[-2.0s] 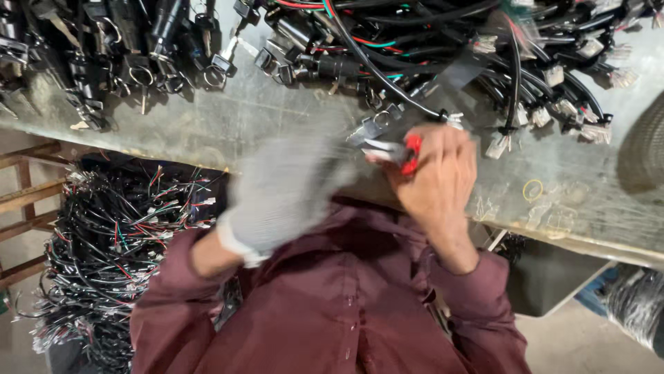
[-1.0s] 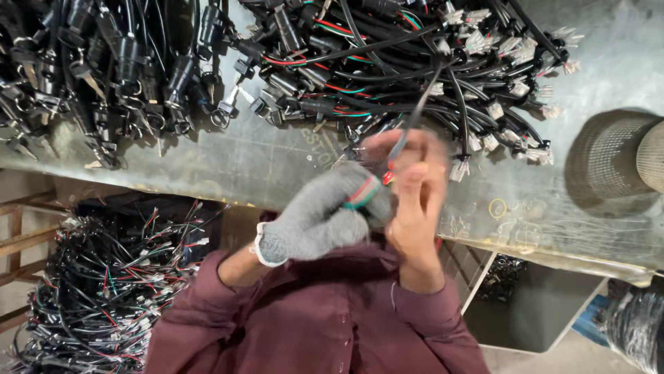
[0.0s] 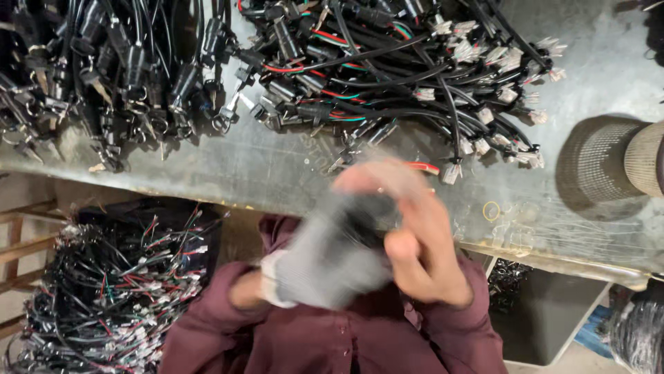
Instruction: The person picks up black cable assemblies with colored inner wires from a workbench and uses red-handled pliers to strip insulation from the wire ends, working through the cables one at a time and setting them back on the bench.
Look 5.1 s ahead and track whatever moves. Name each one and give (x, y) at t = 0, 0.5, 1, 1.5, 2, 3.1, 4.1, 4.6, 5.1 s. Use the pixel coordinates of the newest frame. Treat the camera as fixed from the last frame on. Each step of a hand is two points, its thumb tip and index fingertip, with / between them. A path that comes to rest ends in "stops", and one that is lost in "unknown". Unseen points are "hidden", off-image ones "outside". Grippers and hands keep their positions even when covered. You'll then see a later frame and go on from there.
red-handled pliers: (417, 167) (417, 167) (417, 167) (417, 167) (417, 167) (417, 167) (390, 175) (391, 183) (386, 189)
black cable assembly with key switch: (365, 213) (443, 251) (267, 170) (254, 173) (270, 163) (244, 176) (311, 103) (443, 144) (429, 144)
left hand: (364, 236)/(370, 203) (381, 275)/(397, 250) (355, 205)/(356, 183) (345, 218)/(336, 173) (344, 204)/(330, 145) (354, 242)/(367, 206) (325, 182)/(331, 163) (355, 206)/(367, 168) (356, 233)/(360, 162)
right hand: (429, 225)/(407, 203) (639, 233)/(563, 224) (369, 210)/(370, 187) (358, 213)/(358, 184) (356, 211)/(357, 182) (356, 227)/(331, 204) (368, 197)/(395, 159) (391, 195)/(392, 179) (364, 189)/(383, 178)

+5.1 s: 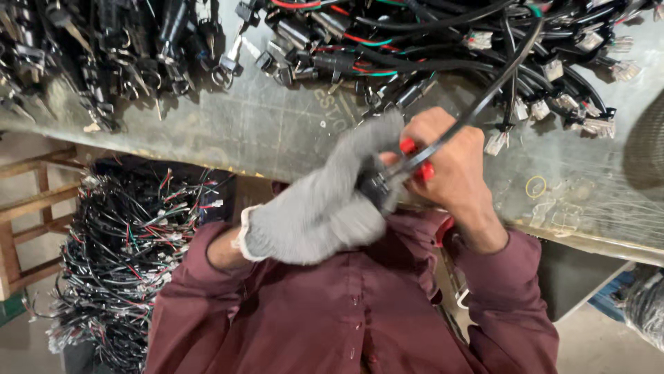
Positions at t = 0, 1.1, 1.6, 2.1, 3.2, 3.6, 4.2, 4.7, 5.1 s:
red-handled pliers: (414, 158) (402, 173) (407, 151) (434, 137) stops
black cable assembly with key switch: hidden hidden hidden outside (314, 182) (377, 199) (408, 183) (309, 141) (275, 115)
left hand: (377, 210)/(387, 127) (383, 212)/(387, 139) (363, 184)/(368, 128) (245, 67)/outside (251, 170)/(298, 159) (371, 240)/(381, 215) (371, 198)/(381, 197) (376, 163)/(381, 135) (381, 176)/(365, 83)
right hand: (386, 152)/(410, 141) (389, 170)/(404, 159) (381, 152)/(404, 129) (345, 9)/outside (315, 192)/(346, 188) (423, 255)/(374, 187) (654, 96)/(581, 120) (401, 156)/(402, 122) (398, 167)/(397, 137)

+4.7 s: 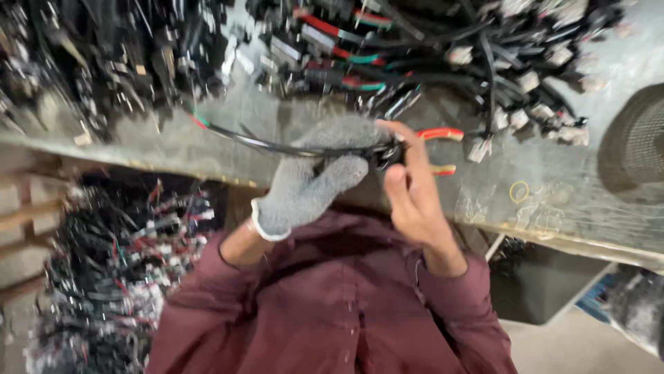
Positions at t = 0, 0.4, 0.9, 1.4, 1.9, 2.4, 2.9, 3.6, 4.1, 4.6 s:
red-handled pliers: (431, 145) (431, 145) (431, 145) (431, 145) (431, 145) (428, 171) (398, 163) (393, 178) (391, 193) (397, 175)
black cable assembly with key switch: (301, 152) (268, 127) (412, 88) (259, 209) (312, 65) (449, 89) (475, 123) (454, 102) (464, 98) (480, 182)
left hand: (367, 172)/(371, 145) (371, 184)/(354, 96) (383, 186)/(370, 114) (358, 253)/(369, 240) (337, 143)/(346, 116) (355, 183)/(371, 152) (349, 181)/(357, 155) (348, 210)/(363, 156) (353, 193)/(371, 160) (359, 240)/(395, 180)
right hand: (390, 165)/(390, 132) (388, 176)/(386, 147) (403, 163)/(385, 151) (370, 231)/(346, 180) (351, 202)/(397, 141) (396, 166)/(397, 150) (385, 170)/(393, 151) (376, 181)/(383, 166) (374, 201)/(387, 178) (374, 202)/(386, 179)

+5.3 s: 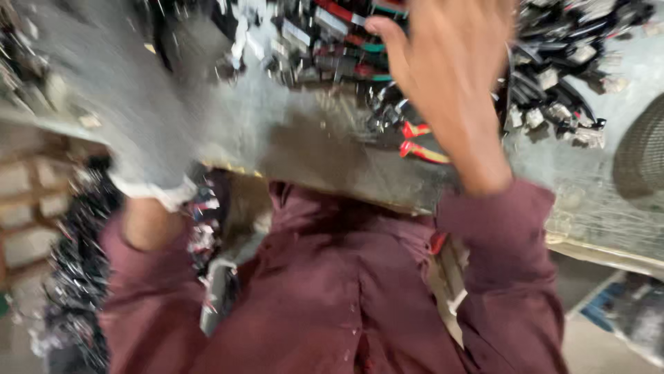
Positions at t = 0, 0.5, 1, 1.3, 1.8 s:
black cable assembly with key switch: hidden (445, 78) (436, 120) (296, 248) (308, 149)
left hand: (215, 75)/(128, 6) (333, 92)/(306, 4) (371, 208)/(384, 190) (372, 204)/(397, 185) (307, 212)/(331, 150)
right hand: (392, 34)/(414, 19) (512, 89)/(498, 81) (403, 151)/(397, 143) (334, 259)/(316, 242) (401, 181)/(416, 164)

